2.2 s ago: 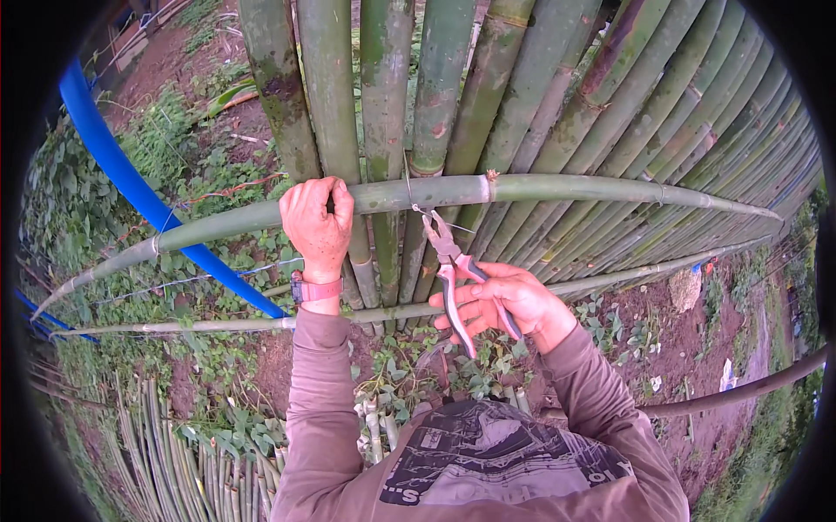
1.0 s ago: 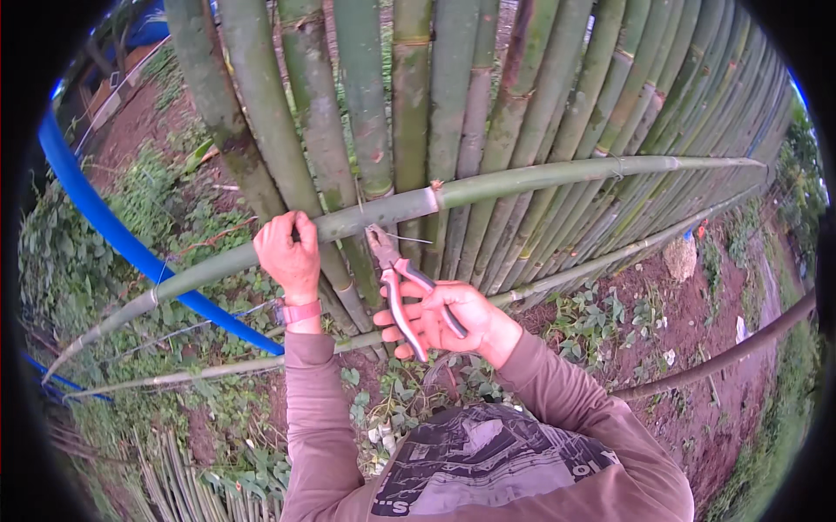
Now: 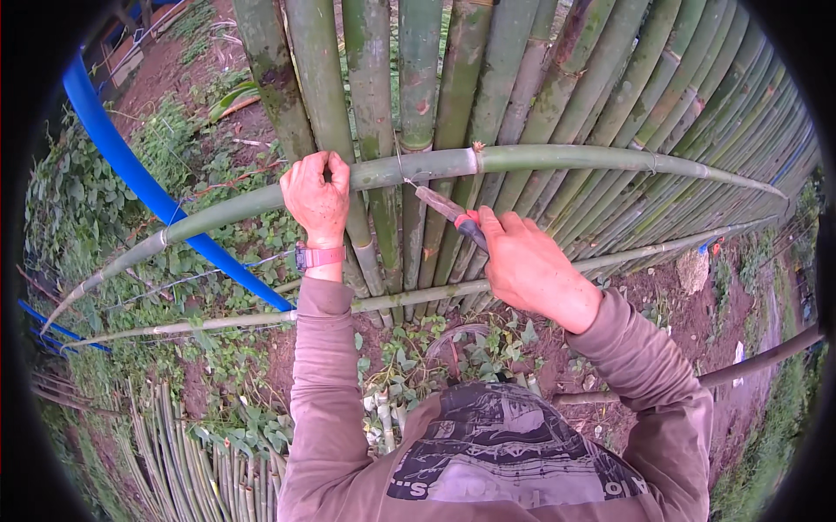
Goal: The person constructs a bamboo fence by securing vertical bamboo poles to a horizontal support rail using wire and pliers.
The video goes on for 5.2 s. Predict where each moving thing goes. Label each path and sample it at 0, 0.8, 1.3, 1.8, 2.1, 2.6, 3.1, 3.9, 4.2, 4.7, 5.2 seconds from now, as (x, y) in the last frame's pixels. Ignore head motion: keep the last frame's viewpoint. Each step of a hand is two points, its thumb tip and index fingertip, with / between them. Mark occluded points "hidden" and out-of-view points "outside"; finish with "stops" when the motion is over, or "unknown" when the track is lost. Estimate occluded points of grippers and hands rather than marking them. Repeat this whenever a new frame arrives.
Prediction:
pliers with pink and gray handles: (464, 221) (447, 227) (438, 232) (456, 225) (479, 308) (536, 368) (553, 402) (511, 373) (507, 366) (505, 360) (477, 355)
left hand: (337, 157)/(332, 158) (335, 156)/(331, 158) (329, 149)/(325, 152) (381, 188)/(356, 162) (408, 201)/(374, 153) (403, 176)/(371, 147) (346, 143)/(316, 133) (438, 346)/(437, 346) (426, 342)/(423, 340) (411, 353)/(408, 357) (420, 367)/(420, 363)
right hand: (494, 245)/(487, 213) (475, 253)/(426, 231) (445, 273)/(422, 236) (487, 255)/(481, 214) (494, 327)/(484, 308) (544, 385)/(539, 381) (551, 412)/(551, 409) (517, 374)/(506, 373) (516, 367)/(502, 365) (512, 360)/(501, 358) (477, 361)/(479, 349)

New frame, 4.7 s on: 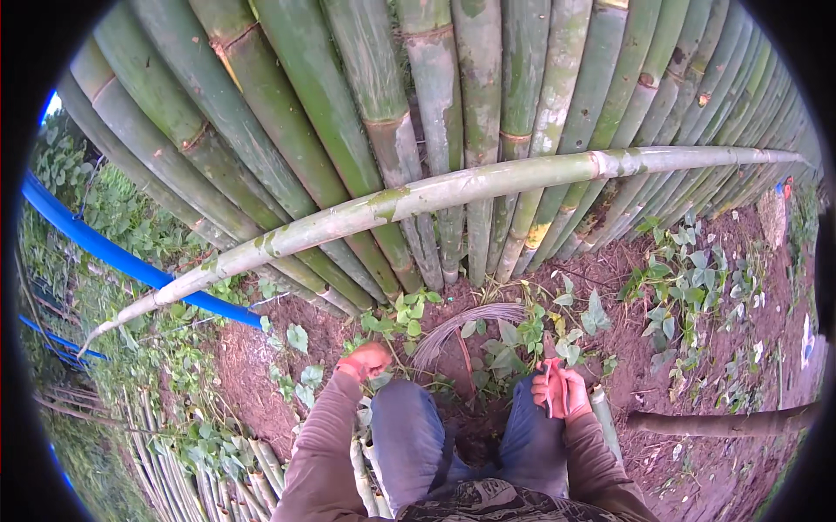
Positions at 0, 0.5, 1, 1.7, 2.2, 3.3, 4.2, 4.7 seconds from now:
pliers with pink and gray handles: (553, 371) (493, 366) (534, 359) (558, 359) (549, 370) (536, 384) (526, 393) (491, 372)
short piece of tie wire: (396, 360) (398, 362) (403, 366) (308, 172) (364, 218) (421, 193) (434, 119) (427, 121)
left hand: (391, 360)/(384, 366) (368, 395)/(369, 387) (385, 378)/(387, 375) (293, 280)/(291, 271) (330, 332)/(328, 326) (434, 181)/(440, 156) (424, 117)/(430, 106) (427, 102)/(424, 94)
right hand: (566, 370)/(544, 366) (493, 378)/(497, 353) (516, 381)/(522, 370) (542, 361)/(548, 356) (532, 373)/(538, 367) (523, 390)/(526, 384) (511, 403)/(512, 390) (486, 386)/(485, 356)

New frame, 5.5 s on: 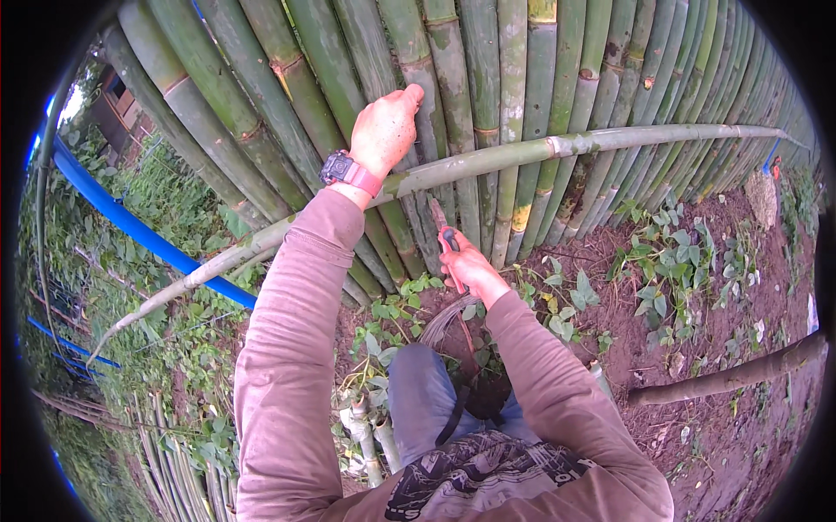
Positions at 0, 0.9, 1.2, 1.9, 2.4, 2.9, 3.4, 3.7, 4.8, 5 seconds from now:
pliers with pink and gray handles: (445, 238) (452, 262) (452, 265) (451, 261) (451, 213) (440, 200) (458, 211) (459, 216) (496, 180) (486, 224)
short piece of tie wire: (421, 163) (424, 171) (422, 178) (420, 178) (442, 172) (442, 171) (432, 178) (429, 178) (438, 179) (430, 182)
left hand: (409, 109)/(411, 103) (430, 195)/(427, 182) (426, 185)/(426, 183) (416, 185)/(424, 186) (441, 197)/(446, 198) (449, 195)/(451, 195) (472, 182)/(477, 169) (454, 183)/(485, 151) (395, 185)/(397, 184) (393, 186)/(392, 182)
right hand: (442, 260)/(444, 235) (453, 291)/(446, 276) (453, 291)/(446, 281) (452, 285)/(444, 272) (479, 223)/(439, 224) (474, 201)/(439, 206) (484, 245)/(490, 222) (483, 254)/(495, 215) (528, 186)/(510, 163) (514, 257)/(497, 231)

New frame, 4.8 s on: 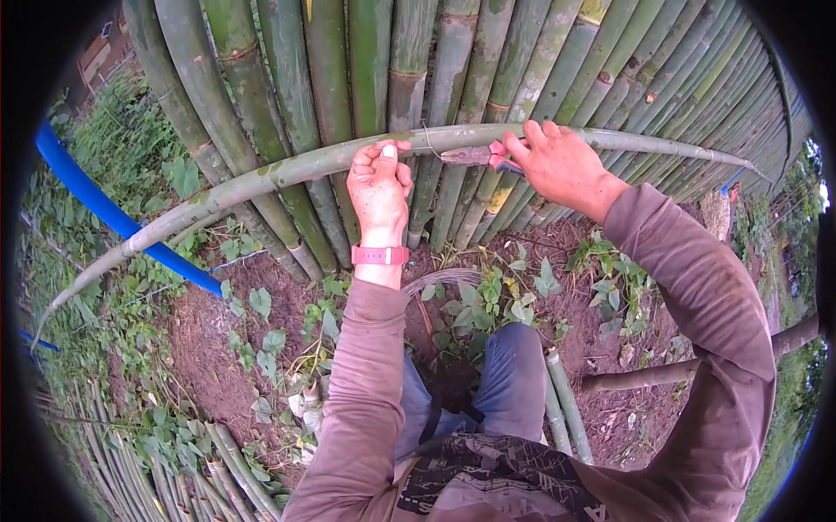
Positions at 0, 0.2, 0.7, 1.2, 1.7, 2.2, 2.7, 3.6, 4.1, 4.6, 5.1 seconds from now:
pliers with pink and gray handles: (496, 157) (479, 200) (446, 193) (445, 190) (464, 169) (466, 228) (439, 205) (464, 166) (449, 200) stops
left hand: (386, 146)/(389, 145) (387, 146)/(386, 141) (384, 151)/(374, 136) (364, 168)/(379, 137) (365, 169)/(363, 138) stops
right hand: (529, 167)/(515, 142) (507, 237)/(490, 208) (462, 224)/(435, 198) (451, 209)/(437, 197) (493, 205)/(483, 180) (475, 251)/(457, 231) (449, 232)/(425, 205) (490, 192)/(484, 155) (470, 230)/(437, 206) (471, 224)/(440, 200) (481, 220)/(442, 202)

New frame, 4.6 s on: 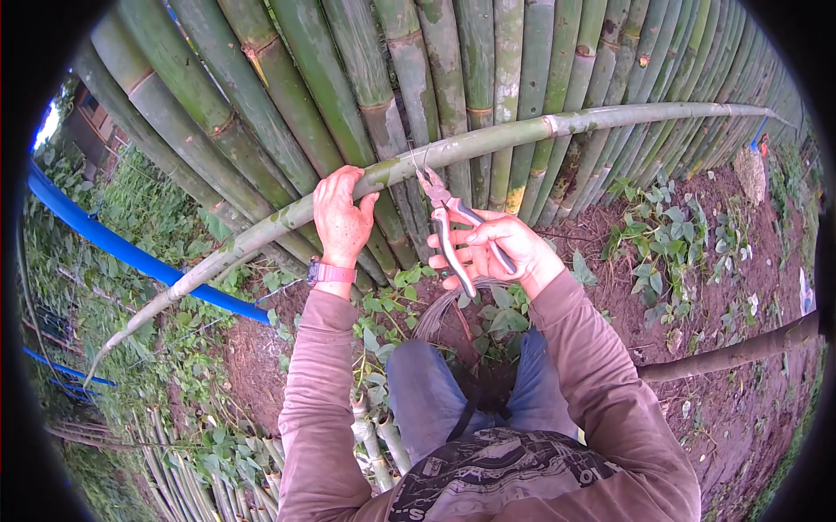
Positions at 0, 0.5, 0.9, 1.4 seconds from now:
right hand: (473, 237)/(442, 217) (482, 231)/(445, 218) (462, 246)/(437, 222) (456, 257)/(448, 215)

